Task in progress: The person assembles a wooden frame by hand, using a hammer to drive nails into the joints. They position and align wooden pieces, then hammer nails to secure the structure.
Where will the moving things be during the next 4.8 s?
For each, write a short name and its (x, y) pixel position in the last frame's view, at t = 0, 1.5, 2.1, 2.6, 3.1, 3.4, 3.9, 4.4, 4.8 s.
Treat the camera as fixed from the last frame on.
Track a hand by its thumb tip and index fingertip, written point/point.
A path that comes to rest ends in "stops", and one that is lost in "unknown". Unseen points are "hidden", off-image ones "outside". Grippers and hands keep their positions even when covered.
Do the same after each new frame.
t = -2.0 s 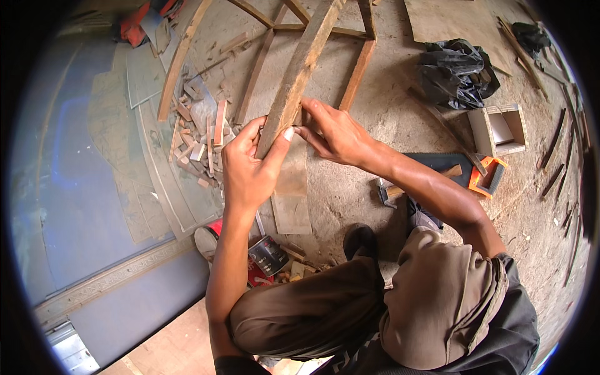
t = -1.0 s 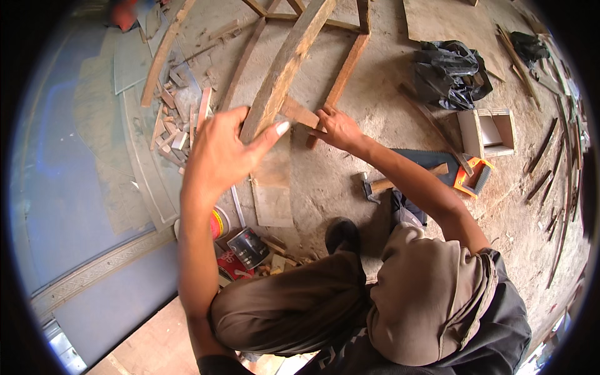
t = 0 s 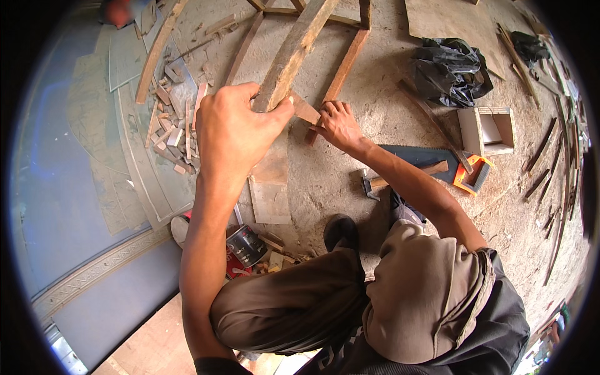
short wooden strut: (303, 110) (307, 109) (302, 107) (302, 109) (302, 109) (302, 109) (302, 109) (302, 108) (292, 101)
left hand: (286, 103)/(258, 105) (287, 101)/(255, 113) (286, 100)/(268, 95) (289, 100)/(260, 102) (286, 100)/(259, 107) (285, 100)/(260, 108) (287, 95)/(262, 109) (287, 96)/(264, 103) (237, 88)/(241, 109)
right hand: (315, 128)/(323, 113) (320, 128)/(323, 99) (285, 123)/(288, 85) (316, 130)/(313, 89) (329, 136)/(331, 107) (339, 115)/(325, 94) (331, 107)/(324, 98) (324, 130)/(311, 100) (294, 123)/(294, 94)

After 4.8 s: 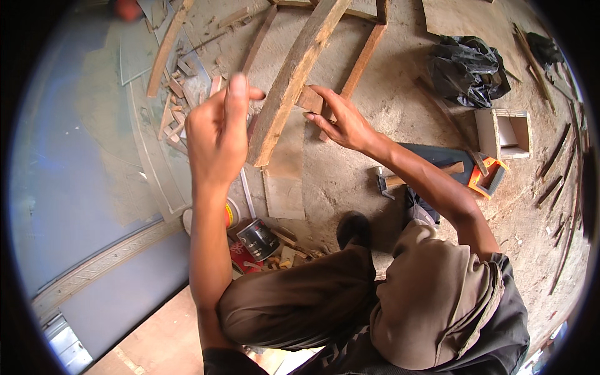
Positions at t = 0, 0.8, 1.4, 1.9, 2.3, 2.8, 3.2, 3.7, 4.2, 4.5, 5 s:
short wooden strut: (309, 99) (304, 132) (299, 133) (298, 131) (297, 129) (300, 120) (302, 112) (301, 114) (299, 112) stops
left hand: (251, 84)/(255, 105) (261, 153)/(248, 152) (269, 152)/(258, 142) (273, 142)/(263, 134) (272, 143)/(263, 135) (276, 140)/(270, 130) (275, 141)/(269, 134) (274, 139)/(270, 130) stops
right hand: (310, 119)/(309, 89) (298, 140)/(291, 112) (295, 144)/(287, 112) (292, 146)/(287, 112) (292, 145)/(287, 111) (294, 137)/(291, 103) (302, 128)/(296, 95) (298, 133)/(293, 98) stops

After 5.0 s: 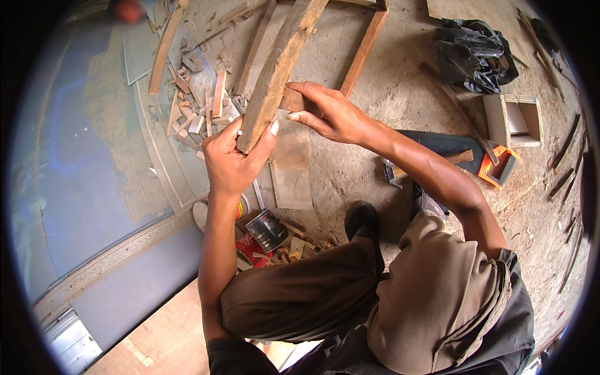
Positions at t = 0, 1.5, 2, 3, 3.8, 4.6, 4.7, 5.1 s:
short wooden strut: (292, 100) (299, 107) (306, 86) (305, 91) (306, 92) (307, 97) (307, 97) (295, 93)
left hand: (271, 127)/(266, 117) (246, 96)/(251, 105) (265, 98)/(266, 118) (263, 99)/(259, 119) (264, 98)/(257, 121) (261, 104)/(259, 116) (261, 104)/(260, 115) (263, 100)/(265, 95)
right hand: (293, 121)/(287, 87) (316, 130)/(312, 89) (315, 112)/(316, 88) (317, 110)/(312, 85) (317, 111)/(311, 86) (306, 113)/(303, 74) (300, 113)/(298, 72) (286, 108)/(281, 78)

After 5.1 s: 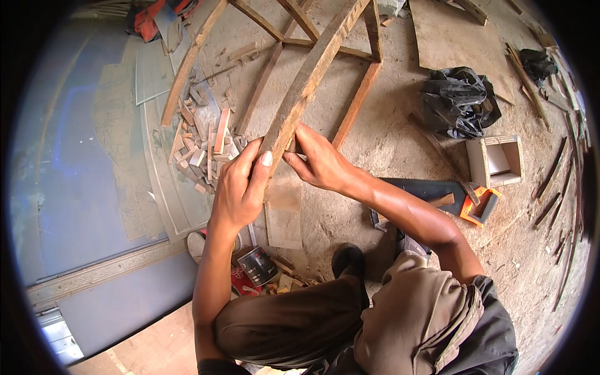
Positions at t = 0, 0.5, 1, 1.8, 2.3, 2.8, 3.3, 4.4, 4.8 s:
short wooden strut: (294, 144) (294, 146) (296, 146) (314, 148) stops
claw hammer with wooden handle: (438, 202) (438, 202) (438, 202) (398, 211) (406, 202) (406, 176) (399, 157) (475, 356) outside
small metal nail: hidden hidden hidden (221, 143) (245, 117) (248, 116) (223, 157) hidden hidden
left hand: (268, 152)/(269, 146) (269, 150)/(273, 140) (255, 150)/(262, 139) (234, 147)/(238, 135) (247, 123)/(253, 113) (254, 131)/(253, 117) (234, 160)/(237, 146) (468, 336)/(448, 339) (444, 350)/(434, 354)
right hand: (285, 157)/(283, 130) (286, 156)/(284, 136) (292, 162)/(289, 122) (391, 208)/(396, 193) (402, 208)/(408, 194) (409, 181)/(406, 173) (412, 157)/(409, 150) (485, 351)/(481, 350) outside

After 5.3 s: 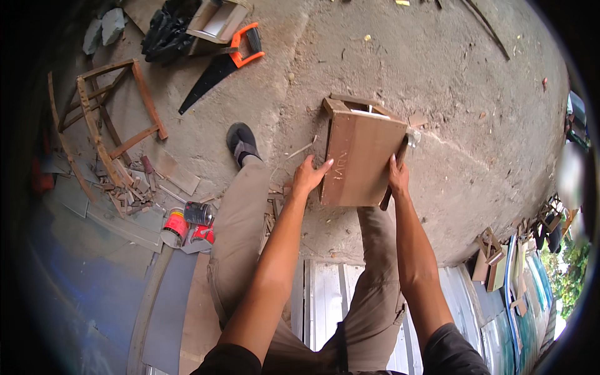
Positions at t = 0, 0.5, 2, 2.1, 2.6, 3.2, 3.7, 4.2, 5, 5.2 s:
claw hammer with wooden handle: (399, 161) (355, 165) (72, 151) (74, 156) (68, 157) (85, 133) (89, 114) (90, 122) (91, 178) (91, 175)
small wooden stool: (361, 156) (318, 153) (99, 225) (99, 225) hidden hidden hidden hidden hidden hidden
left hand: (330, 166)/(314, 163) (292, 157)/(282, 152) (98, 237)/(99, 225) (101, 254)/(99, 244) (91, 221)/(89, 214) (100, 174)/(100, 173) (101, 162)/(101, 161) stops
right hand: (392, 154)/(389, 159) (348, 158)/(347, 161) (78, 164)/(89, 153) (73, 168)/(92, 153) (75, 162)/(87, 149) (88, 135)/(100, 125) (92, 119)/(106, 108) (97, 126)/(106, 114) (103, 173)/(103, 162) (103, 170)/(102, 160)

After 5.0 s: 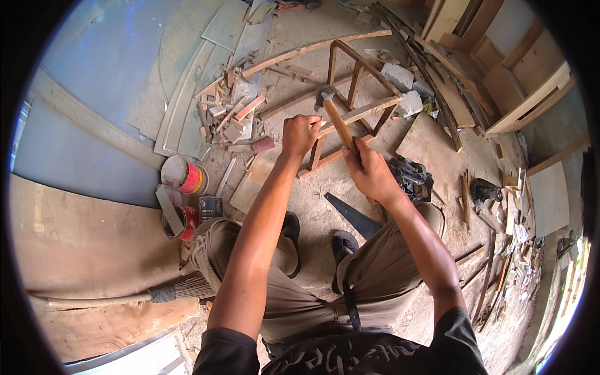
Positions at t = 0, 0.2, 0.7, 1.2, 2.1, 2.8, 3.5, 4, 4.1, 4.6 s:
claw hammer with wooden handle: (338, 124) (341, 124) (339, 127) (345, 120) (347, 122) (342, 124) (342, 129) (342, 127) (343, 127) (360, 124)
left hand: (321, 122)/(320, 118) (320, 121)/(320, 119) (321, 122)/(319, 119) (320, 123)/(319, 120) (321, 125)/(320, 123) (319, 124)/(318, 121) (320, 127)/(320, 123) (320, 127)/(319, 123) (320, 127)/(320, 125) (326, 136)/(318, 125)

